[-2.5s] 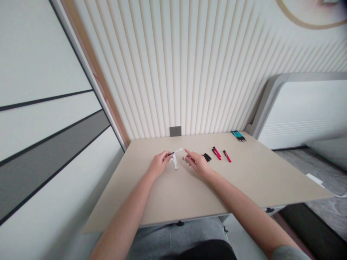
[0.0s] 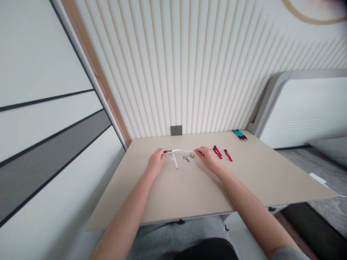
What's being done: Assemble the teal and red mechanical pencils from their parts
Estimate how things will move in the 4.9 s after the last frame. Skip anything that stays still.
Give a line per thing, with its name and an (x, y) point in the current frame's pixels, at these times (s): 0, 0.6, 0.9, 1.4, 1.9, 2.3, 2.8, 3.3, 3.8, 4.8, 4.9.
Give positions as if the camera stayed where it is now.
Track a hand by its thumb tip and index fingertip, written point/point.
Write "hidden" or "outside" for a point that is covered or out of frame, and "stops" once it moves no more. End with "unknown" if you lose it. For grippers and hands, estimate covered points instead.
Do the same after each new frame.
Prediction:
white pencil barrel with black clip: (172, 151) (174, 153) (177, 155) (177, 156) (174, 152) (175, 153) (175, 153) (175, 154) (176, 155) (174, 152) (174, 152)
small metal spring: (188, 160) (188, 160) (188, 160) (188, 160) (188, 160) (189, 159) (194, 152) (194, 153) (190, 155) (189, 151) (188, 151)
second small metal spring: (189, 161) (189, 161) (189, 161) (189, 161) (189, 161) (186, 164) (183, 174) stops
left hand: (167, 153)/(169, 153) (169, 154)/(171, 154) (173, 158)/(174, 157) (173, 158)/(174, 157) (170, 155)/(171, 154) (170, 155)/(172, 155) (169, 155)/(171, 154) (170, 156)/(172, 155) (171, 156)/(173, 156) (169, 154)/(170, 154) (169, 154)/(170, 154)
right hand: (196, 152)/(194, 153) (196, 153)/(193, 154) (192, 156)/(190, 154) (193, 154)/(189, 152) (192, 160)/(192, 162) (193, 160)/(192, 162) (198, 153)/(196, 154) (197, 153)/(195, 155) (194, 155)/(192, 156) (187, 163)/(187, 165) (188, 161)/(188, 162)

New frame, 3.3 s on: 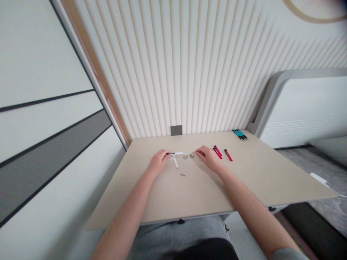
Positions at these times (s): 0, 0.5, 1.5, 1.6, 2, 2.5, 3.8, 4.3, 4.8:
black pencil grip: (209, 155) (209, 155) (209, 155) (209, 155) (204, 153) (199, 151) (196, 151) (197, 147) (197, 149)
right hand: (197, 153)/(195, 154) (194, 155)/(192, 156) (187, 162)/(187, 164) (188, 160)/(188, 162) (204, 153)/(206, 157) (200, 154)/(200, 155) (196, 153)/(196, 152) (198, 150)/(197, 149) (198, 150)/(197, 150)

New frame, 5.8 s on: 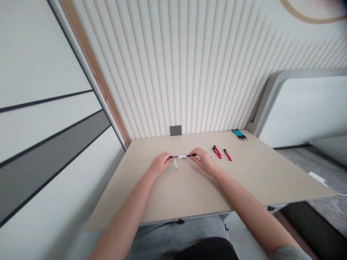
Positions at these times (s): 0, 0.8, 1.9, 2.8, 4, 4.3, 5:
right hand: (190, 157)/(189, 157) (189, 158)/(189, 158) (193, 153)/(193, 163) (191, 157)/(191, 159) (191, 159)/(189, 159) (198, 149)/(194, 149) (195, 158)/(191, 157)

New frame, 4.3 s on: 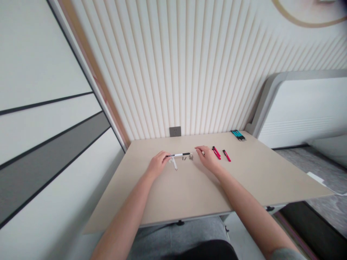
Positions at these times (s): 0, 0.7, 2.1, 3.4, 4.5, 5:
right hand: (198, 150)/(194, 149) (195, 159)/(191, 157) (194, 153)/(194, 152) (192, 156)/(190, 153) (193, 153)/(192, 158) (193, 156)/(191, 158)

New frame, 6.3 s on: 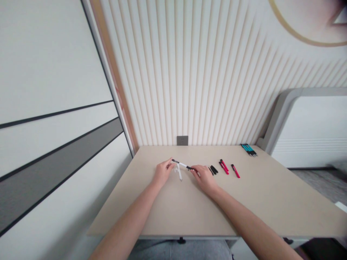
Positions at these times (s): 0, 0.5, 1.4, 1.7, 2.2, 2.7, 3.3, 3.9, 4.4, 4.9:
white pencil barrel with black clip: (181, 164) (187, 161) (187, 167) (186, 165) (187, 162) (227, 146) (243, 153) (243, 151) stops
black pencil grip: (189, 168) (196, 162) (196, 166) (195, 166) (196, 163) (234, 150) (248, 157) (246, 155) (245, 152) (245, 152)
left hand: (174, 164)/(174, 159) (175, 164)/(178, 160) (175, 170)/(178, 168) (173, 166)/(176, 164) (175, 165)/(177, 159) (171, 164)/(173, 160) (174, 166)/(176, 164) (176, 167)/(178, 168) stops
right hand: (192, 171)/(190, 171) (199, 164)/(196, 163) (199, 166)/(196, 166) (197, 169)/(194, 167) (197, 166)/(195, 165) (235, 152)/(235, 153) (249, 160)/(252, 159) (250, 158)/(250, 161) (248, 155)/(250, 158) (247, 154)/(251, 158)

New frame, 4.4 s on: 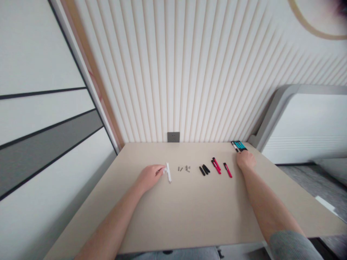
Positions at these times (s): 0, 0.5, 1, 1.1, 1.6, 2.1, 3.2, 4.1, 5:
red pencil barrel with black clip: (217, 164) (217, 164) (217, 164) (217, 164) (217, 164) (215, 163) (173, 174) (161, 163) (165, 165)
left hand: (164, 169)/(167, 170) (164, 170)/(167, 170) (164, 171)/(168, 169) (164, 171)/(168, 169) (164, 171)/(168, 170) (165, 171)/(168, 170) (170, 176)/(172, 171) (156, 165)/(157, 164) (159, 167)/(160, 167)
right hand: (240, 153)/(242, 156) (239, 152)/(242, 156) (195, 156)/(195, 159) (197, 159)/(196, 161) (218, 161)/(217, 161) (218, 163)/(217, 164) (180, 176)/(177, 176) (165, 174)/(165, 173) (175, 171)/(173, 173)

